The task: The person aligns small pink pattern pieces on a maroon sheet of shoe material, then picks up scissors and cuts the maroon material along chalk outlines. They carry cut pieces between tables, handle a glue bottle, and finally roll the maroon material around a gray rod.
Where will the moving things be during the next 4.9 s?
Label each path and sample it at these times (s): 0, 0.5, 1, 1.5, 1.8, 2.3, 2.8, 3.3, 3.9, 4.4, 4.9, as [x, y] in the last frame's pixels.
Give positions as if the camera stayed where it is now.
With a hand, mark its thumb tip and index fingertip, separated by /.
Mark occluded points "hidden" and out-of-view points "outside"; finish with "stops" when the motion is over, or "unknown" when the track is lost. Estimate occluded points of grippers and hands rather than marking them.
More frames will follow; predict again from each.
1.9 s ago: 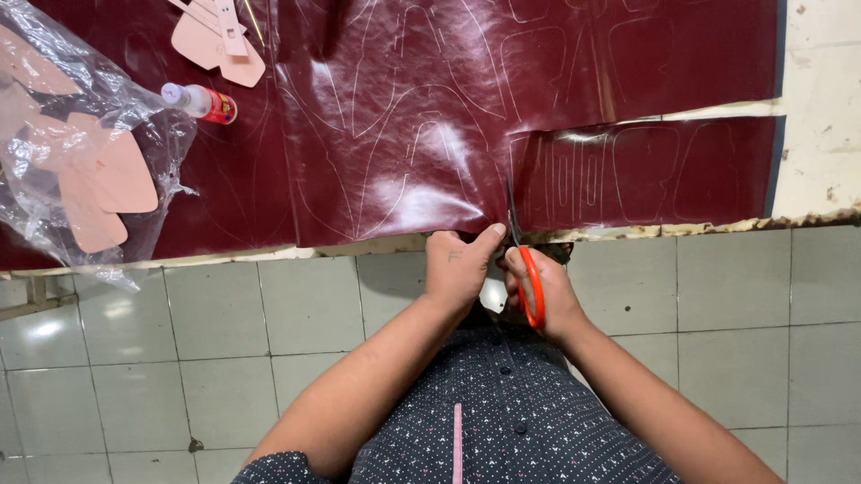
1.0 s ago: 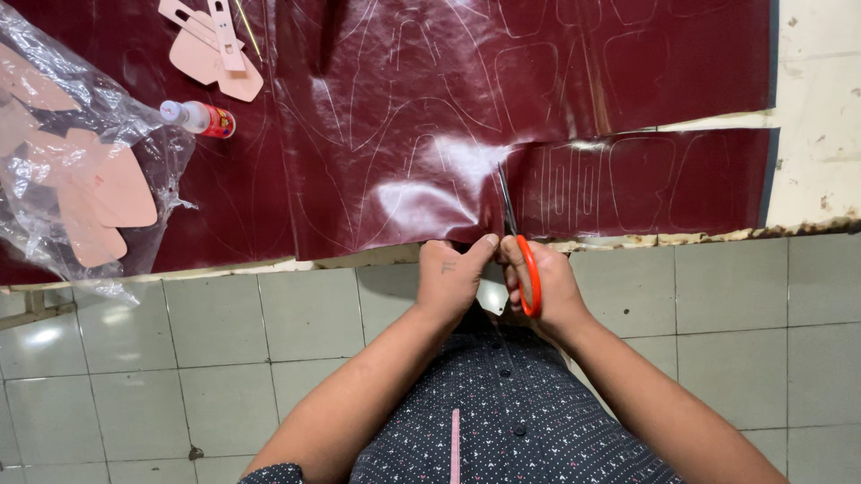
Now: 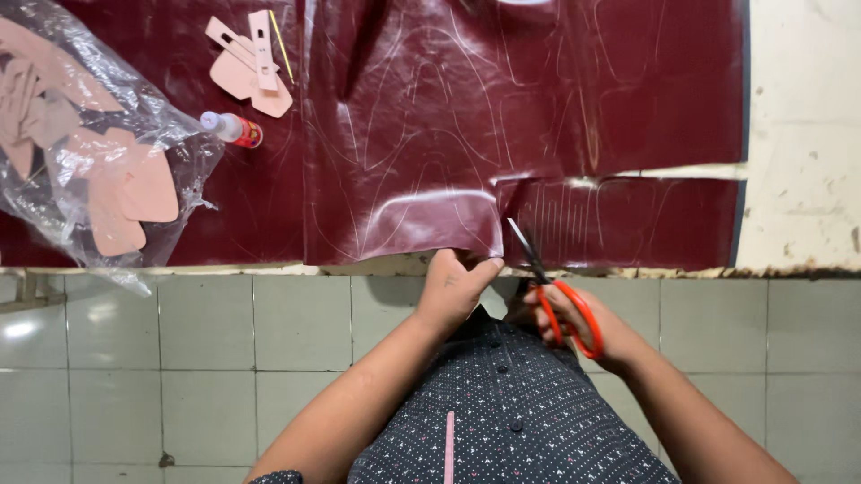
orange-handled scissors: [546, 284] [608, 220] [572, 175] [546, 187] [548, 188] [546, 189] [532, 197] [534, 197] [612, 210] [543, 272] [522, 259]
rectangular maroon strip: [626, 225] [609, 231] [601, 226] [600, 229] [602, 228] [602, 227] [606, 225] [607, 225] [581, 234] [615, 221] [615, 221]
large glossy maroon sheet: [430, 128] [475, 76] [475, 76] [475, 76] [475, 76] [475, 76] [475, 76] [475, 76] [437, 86] [399, 85] [388, 92]
left hand: [499, 259]/[497, 266] [509, 220]/[501, 216] [494, 244]/[458, 208] [503, 251]/[447, 217] [507, 252]/[451, 217] [513, 249]/[472, 212] [521, 251]/[487, 214] [520, 253]/[486, 215] [473, 255]/[462, 263] [485, 237]/[481, 224] [483, 243]/[480, 229]
right hand: [549, 288]/[531, 302] [608, 239]/[603, 241] [575, 186]/[582, 199] [550, 200]/[557, 208] [551, 199]/[563, 205] [548, 200]/[561, 209] [534, 210]/[551, 215] [535, 210]/[549, 218] [608, 222]/[606, 237] [543, 272]/[522, 293] [532, 256]/[498, 273]

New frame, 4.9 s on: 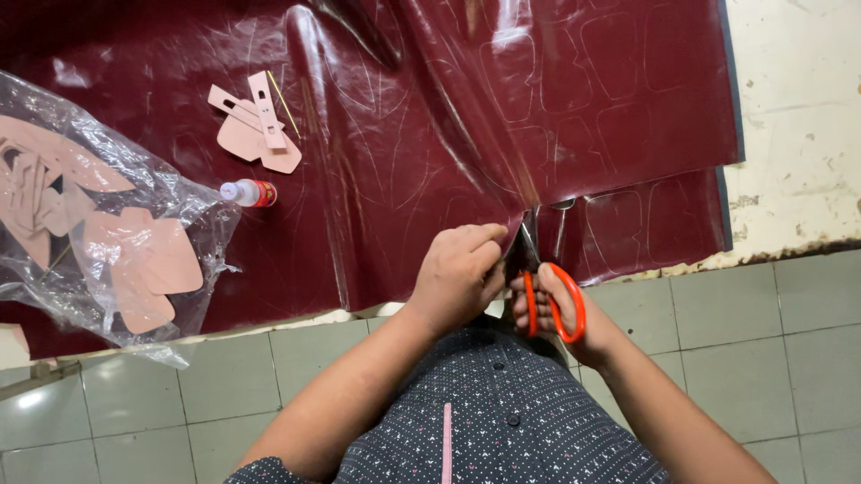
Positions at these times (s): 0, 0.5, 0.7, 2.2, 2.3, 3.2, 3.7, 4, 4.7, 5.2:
orange-handled scissors: [538, 272] [529, 252] [531, 253] [610, 335] [651, 307] [826, 196] [827, 266] [697, 301] [570, 236] [529, 223]
rectangular maroon strip: [632, 229] [632, 229] [632, 229] [632, 229] [632, 229] [672, 226] [702, 268] [650, 318] [501, 267] [510, 277]
left hand: [502, 266]/[497, 253] [509, 272]/[501, 264] [509, 276]/[497, 266] [508, 295]/[506, 276] [509, 286]/[509, 257] [483, 228]/[476, 191] [479, 224]/[473, 203] [510, 213]/[480, 197] [468, 225]/[460, 212] [476, 231]/[469, 220]
right hand: [548, 267]/[516, 287] [533, 244]/[506, 262] [536, 245]/[506, 262] [580, 330]/[594, 322] [627, 305]/[645, 295] [788, 222]/[789, 203] [787, 300]/[762, 260] [674, 354]/[649, 300] [558, 248]/[578, 267] [515, 231]/[539, 252]

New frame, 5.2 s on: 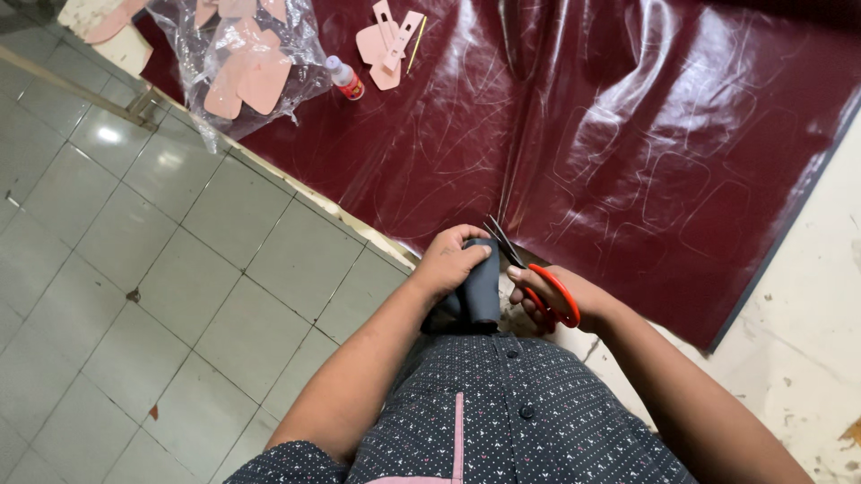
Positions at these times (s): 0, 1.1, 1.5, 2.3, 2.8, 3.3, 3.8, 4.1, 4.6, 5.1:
orange-handled scissors: [529, 273] [317, 229] [184, 204] outside [179, 33] [211, 19] outside outside outside outside
rectangular maroon strip: [478, 289] [187, 232] [123, 214] outside outside outside outside stops
clear plastic bag of pink patterns: [245, 56] [245, 56] [245, 56] [245, 56] [245, 56] [245, 56] [245, 56] [245, 56] [245, 56] [331, 61]
left hand: [488, 249]/[491, 240] [223, 254]/[215, 250] [191, 273]/[190, 260] [22, 121]/[26, 100] outside [35, 20]/[59, 28] outside outside outside [172, 47]/[192, 53]
right hand: [513, 268]/[519, 302] [339, 235]/[344, 252] [214, 236]/[223, 232] [27, 105]/[21, 97] [208, 73]/[227, 54] [233, 42]/[252, 31] outside [168, 27]/[185, 22] [247, 101]/[269, 85] [335, 83]/[352, 70]

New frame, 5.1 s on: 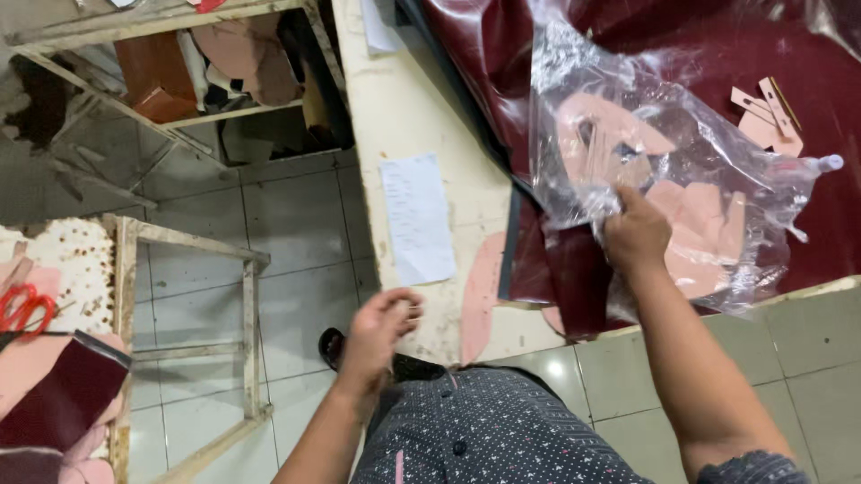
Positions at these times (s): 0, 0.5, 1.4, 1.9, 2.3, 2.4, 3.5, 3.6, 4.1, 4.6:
wide tapered maroon piece: [545, 262] [547, 252] [472, 241] [497, 277] [366, 383] [309, 385] [28, 446] [13, 439] outside outside
pink A-shaped shoe pattern: [484, 289] [484, 289] [484, 289] [484, 289] [484, 289] [484, 289] [484, 289] [484, 289] [484, 289] [511, 263]
left hand: [401, 303]/[409, 293] [528, 261]/[507, 258] [395, 247]/[393, 242] [438, 330]/[446, 313] [313, 377]/[311, 340] [253, 389]/[256, 354] outside [49, 468]/outside [372, 306]/[373, 295] [500, 310]/[471, 270]
right hand: [610, 202]/[611, 180] [610, 179]/[611, 170] [620, 179]/[626, 161] [585, 243]/[612, 214] [537, 230]/[542, 203] [526, 235]/[531, 207] [526, 245]/[533, 238] [519, 249]/[525, 234] [698, 256]/[743, 247] [761, 225]/[747, 222]

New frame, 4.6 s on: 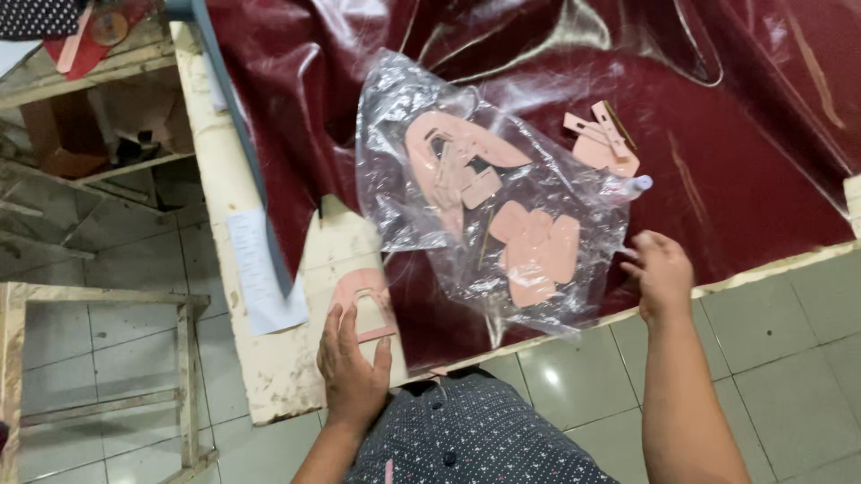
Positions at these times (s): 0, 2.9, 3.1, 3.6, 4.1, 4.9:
clear plastic bag of pink patterns: [484, 202] hidden hidden [496, 207] [490, 200] [468, 196]
small glue bottle with red label: [624, 190] outside outside stops
pink A-shaped shoe pattern: [363, 302] hidden hidden [332, 307] stops
left hand: [385, 343]/[350, 307] [0, 355]/outside [27, 347]/outside [268, 324]/[257, 313] [401, 347]/[397, 329] [452, 282]/[443, 261]

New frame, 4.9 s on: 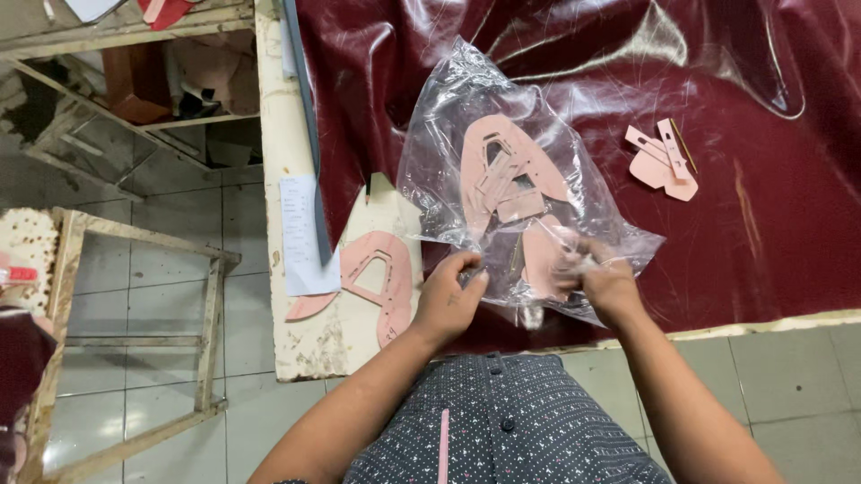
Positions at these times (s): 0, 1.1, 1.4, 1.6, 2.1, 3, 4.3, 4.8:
clear plastic bag of pink patterns: [514, 195] [495, 202] [502, 196] [505, 197] [516, 206] [499, 207] [508, 201] [513, 203]
bunch of small pink pattern pieces: [662, 161] [662, 161] [662, 161] [662, 161] [639, 156] [674, 258] [550, 260] [550, 260]
pink A-shaped shoe pattern: [369, 280] [369, 280] [369, 280] [369, 280] [369, 280] [369, 280] [351, 275] [358, 318]
left hand: [485, 277]/[479, 256] [482, 291]/[458, 266] [613, 305]/[584, 241] [591, 261]/[580, 223] [568, 296]/[550, 250] [561, 243]/[525, 219] [390, 323]/[353, 308] [409, 345]/[406, 336]
right hand: [574, 259]/[561, 246] [568, 251]/[558, 241] [557, 254]/[547, 235] [577, 275]/[558, 254] [619, 179]/[636, 156] [650, 254]/[631, 242] [596, 280]/[598, 252] [626, 310]/[630, 298]

